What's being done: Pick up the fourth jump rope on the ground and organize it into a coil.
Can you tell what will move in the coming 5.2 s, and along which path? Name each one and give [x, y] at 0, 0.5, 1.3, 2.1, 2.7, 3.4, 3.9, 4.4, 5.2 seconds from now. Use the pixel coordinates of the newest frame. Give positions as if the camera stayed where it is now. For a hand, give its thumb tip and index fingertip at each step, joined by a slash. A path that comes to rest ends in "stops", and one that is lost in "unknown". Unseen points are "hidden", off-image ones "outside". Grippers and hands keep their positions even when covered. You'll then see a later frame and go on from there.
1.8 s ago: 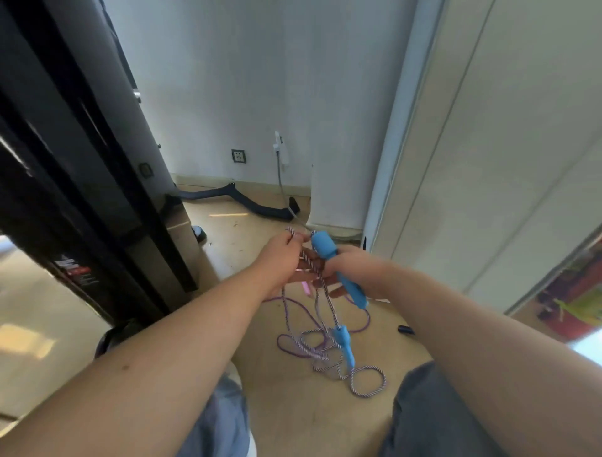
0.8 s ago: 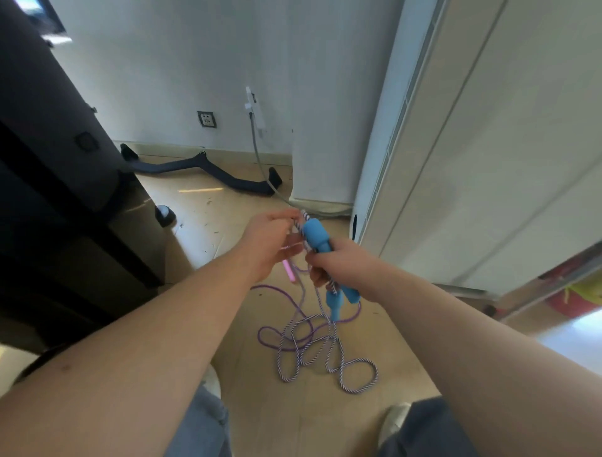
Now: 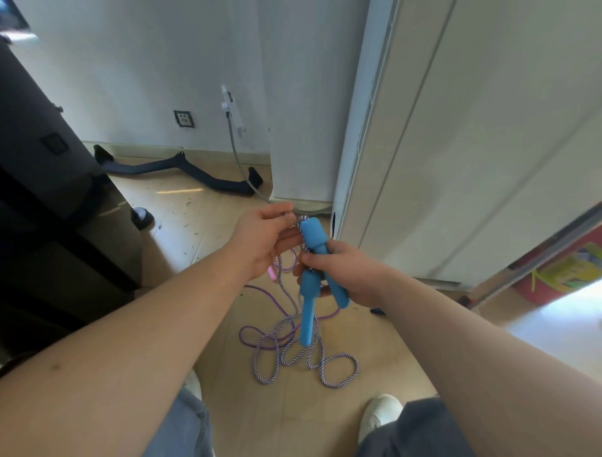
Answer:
blue-handled jump rope with striped cord: [312, 275] [307, 267] [307, 258] [302, 252] [299, 248] [300, 257] [270, 289] [315, 246] [317, 230]
left hand: [293, 218]/[294, 208] [264, 211]/[265, 200] [287, 245]/[302, 224] [271, 236]/[288, 222] [270, 233]/[285, 225] [304, 271]/[291, 282] [290, 244]/[266, 265] [300, 248]/[285, 274] [291, 240]/[280, 267]
right hand: [298, 256]/[299, 259] [296, 274]/[292, 268] [299, 270]/[292, 264] [306, 271]/[292, 273] [300, 266]/[290, 268] [326, 275]/[319, 271] [290, 294]/[285, 287] [333, 263]/[336, 262] [326, 253]/[328, 252]

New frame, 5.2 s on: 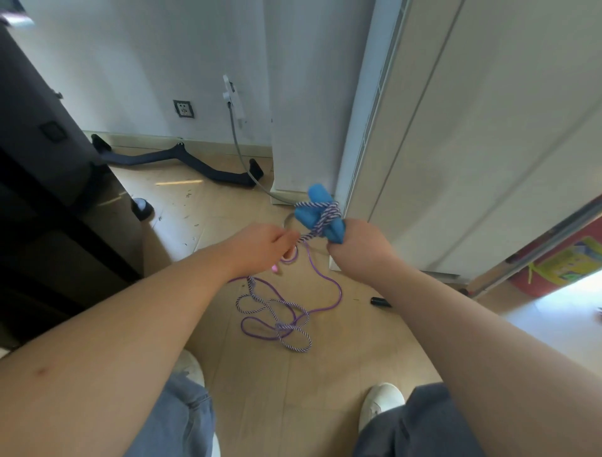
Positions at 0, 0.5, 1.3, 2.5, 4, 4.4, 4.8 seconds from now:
blue-handled jump rope with striped cord: [325, 219] [283, 291] [291, 291] [287, 275] [323, 225] [334, 229] [326, 256]
left hand: [299, 228]/[288, 255] [303, 240]/[273, 260] [315, 238]/[274, 250] [287, 231]/[270, 249] [316, 241]/[302, 260] [326, 250]/[306, 271] [325, 265]/[294, 275]
right hand: [333, 241]/[334, 241] [311, 294]/[307, 293] [321, 293]/[319, 294] [305, 291]/[310, 287] [338, 252]/[340, 253] [349, 246]/[351, 252] [341, 268]/[347, 271]

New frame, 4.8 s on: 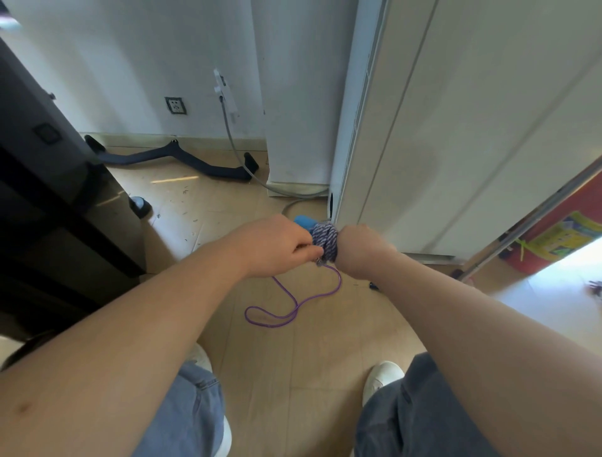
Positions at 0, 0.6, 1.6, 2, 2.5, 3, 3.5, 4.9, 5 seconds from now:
blue-handled jump rope with striped cord: [324, 238] [282, 258] [310, 234] [324, 229] [314, 231] [306, 240] [307, 252] [309, 245] [311, 243]
left hand: [323, 245]/[293, 256] [289, 223]/[277, 253] [298, 237]/[301, 220] [308, 200]/[310, 211] [296, 189]/[303, 202] [296, 202]/[296, 209] [299, 226]/[298, 226] [295, 223]/[301, 215] [295, 221]/[301, 213]
right hand: [339, 251]/[344, 252] [310, 253]/[306, 249] [314, 206]/[302, 209] [332, 194]/[322, 181] [316, 201]/[315, 203] [303, 207]/[293, 200] [303, 221]/[294, 224] [327, 218]/[299, 213] [327, 225]/[300, 213]

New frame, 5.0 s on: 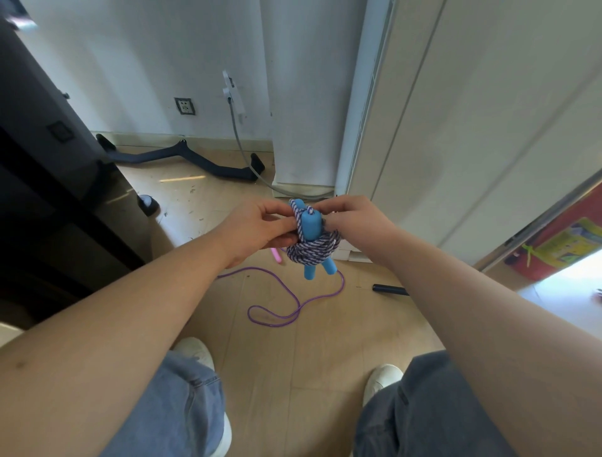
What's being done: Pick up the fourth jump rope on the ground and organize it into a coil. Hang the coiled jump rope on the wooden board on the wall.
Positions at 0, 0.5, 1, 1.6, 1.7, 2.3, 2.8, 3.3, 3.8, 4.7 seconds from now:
blue-handled jump rope with striped cord: [313, 243] [306, 248] [316, 235] [319, 235] [322, 239] [301, 285] [322, 279] [316, 263] [282, 217] outside
left hand: [298, 221]/[304, 214] [290, 218]/[299, 215] [297, 209]/[316, 223] [322, 231]/[323, 236] [320, 246]/[312, 249] [307, 243]/[306, 245] [318, 238]/[325, 234] [316, 222]/[323, 209] [277, 196]/[282, 192] outside
right hand: [329, 226]/[303, 214] [301, 232]/[312, 205] [301, 248]/[303, 198] [316, 253]/[311, 216] [321, 258]/[316, 223] [290, 287]/[298, 259] [321, 242]/[321, 253] [321, 219]/[321, 230] [283, 194]/[286, 202] outside

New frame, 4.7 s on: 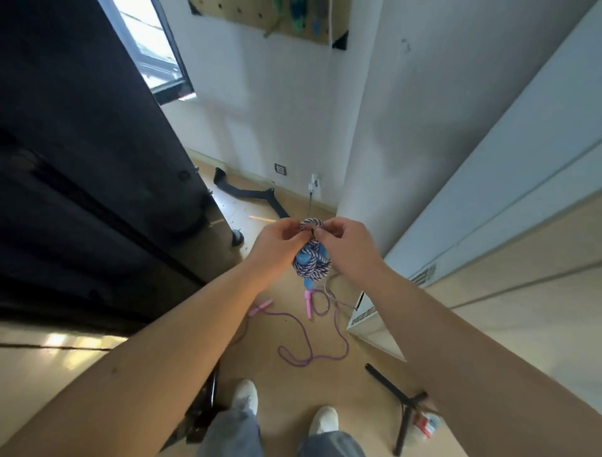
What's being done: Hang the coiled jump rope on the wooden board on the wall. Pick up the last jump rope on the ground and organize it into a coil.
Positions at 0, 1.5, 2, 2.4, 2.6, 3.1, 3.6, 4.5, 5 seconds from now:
blue-handled jump rope with striped cord: [311, 259] [244, 57] [245, 29] [247, 26] [247, 26] [259, 17] [247, 1] outside outside
left hand: [309, 229]/[312, 225] outside outside outside outside outside outside [258, 119]/[248, 94] [304, 243]/[293, 223]
right hand: [316, 227]/[316, 230] outside outside outside outside outside outside [293, 127]/[296, 115] [329, 246]/[331, 235]

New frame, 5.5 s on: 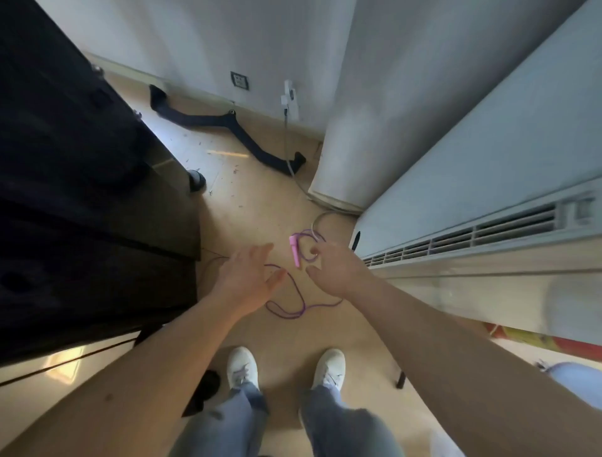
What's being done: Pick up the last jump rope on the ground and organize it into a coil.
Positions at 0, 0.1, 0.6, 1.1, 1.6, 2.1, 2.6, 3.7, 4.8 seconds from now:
pink-handled jump rope with purple cord: [296, 285] [296, 285] [296, 285] [269, 270] [271, 280] [271, 316] [260, 399] [253, 446] [257, 411]
left hand: [285, 266]/[270, 240] [280, 275]/[268, 252] [274, 282]/[272, 267] [245, 273]/[236, 265] [259, 277]/[258, 276] [272, 294]/[275, 285] [272, 329]/[256, 297] [253, 331]/[262, 319] [281, 323]/[276, 330]
right hand: [312, 266]/[313, 255] [303, 276]/[307, 265] [294, 281]/[297, 271] [285, 274]/[286, 267] [294, 269]/[292, 263] [294, 282]/[288, 277] [297, 327]/[287, 317] [275, 382]/[270, 378] [273, 340]/[274, 341]

